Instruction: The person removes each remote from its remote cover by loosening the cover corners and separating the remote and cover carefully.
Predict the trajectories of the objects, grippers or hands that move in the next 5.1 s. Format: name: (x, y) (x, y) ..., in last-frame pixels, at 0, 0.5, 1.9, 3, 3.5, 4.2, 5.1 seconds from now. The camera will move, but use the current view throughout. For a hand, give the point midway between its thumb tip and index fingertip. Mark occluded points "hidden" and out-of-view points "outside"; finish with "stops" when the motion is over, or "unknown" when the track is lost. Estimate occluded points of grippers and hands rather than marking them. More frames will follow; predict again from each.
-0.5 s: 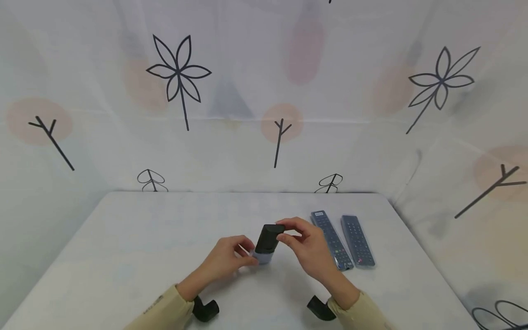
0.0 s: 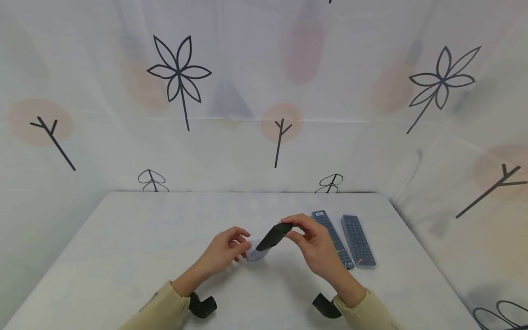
translucent plastic remote cover: (256, 254) (251, 243) (246, 227) (245, 230) (244, 233) stops
left hand: (258, 243) (253, 239) (242, 227) (239, 228) (237, 233) (232, 234) (240, 231)
right hand: (291, 229) (296, 224) (296, 236) stops

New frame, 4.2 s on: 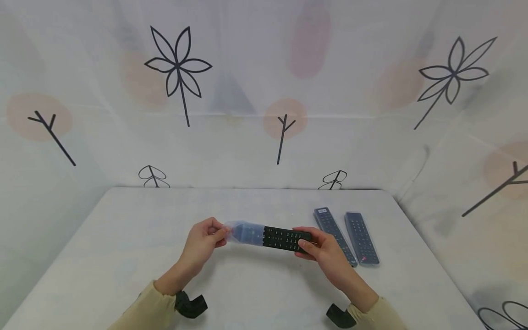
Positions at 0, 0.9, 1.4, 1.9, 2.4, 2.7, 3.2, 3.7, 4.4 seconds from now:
translucent plastic remote cover: (246, 233) (245, 232) (244, 237) (240, 237) (239, 237) (238, 238) (238, 238) stops
right hand: (303, 236) (300, 236) (298, 247) (298, 246) (299, 243) (299, 244) (300, 245) stops

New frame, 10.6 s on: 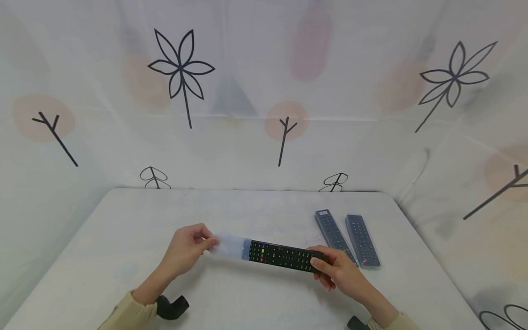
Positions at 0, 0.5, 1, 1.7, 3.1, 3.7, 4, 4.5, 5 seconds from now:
black remote with colored buttons: (285, 256) (285, 257) (293, 256) (290, 260) (272, 269) (263, 253) (256, 259) (247, 256) (240, 256)
translucent plastic remote cover: (231, 247) (228, 248) (218, 244) (208, 247) (215, 251) stops
left hand: (222, 244) (220, 245) (213, 236) (209, 233) (218, 237) stops
right hand: (314, 259) (314, 260) (321, 258) (319, 259) (299, 262) (292, 243) (285, 238) (272, 230) (257, 226)

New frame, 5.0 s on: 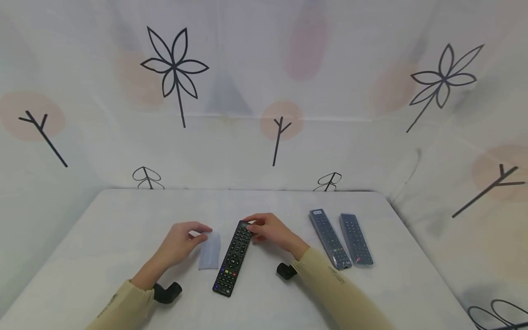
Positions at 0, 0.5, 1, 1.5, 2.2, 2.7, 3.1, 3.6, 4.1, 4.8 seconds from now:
right hand: (252, 226) (242, 224) (242, 223) (241, 222) (255, 212) (275, 208) (294, 206) (321, 208) (333, 218) (333, 224)

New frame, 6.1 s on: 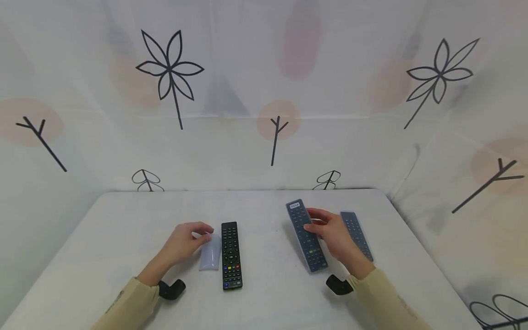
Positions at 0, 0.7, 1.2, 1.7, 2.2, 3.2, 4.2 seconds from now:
remote in bluish cover with white label: (307, 237) (288, 243) (272, 249) (266, 248) (266, 244) stops
left hand: (218, 236) (234, 233) (258, 227) (260, 223) (260, 223) (268, 222) (273, 222)
right hand: (314, 218) (295, 225) (278, 232) (273, 233) (274, 230) (270, 235) (279, 220)

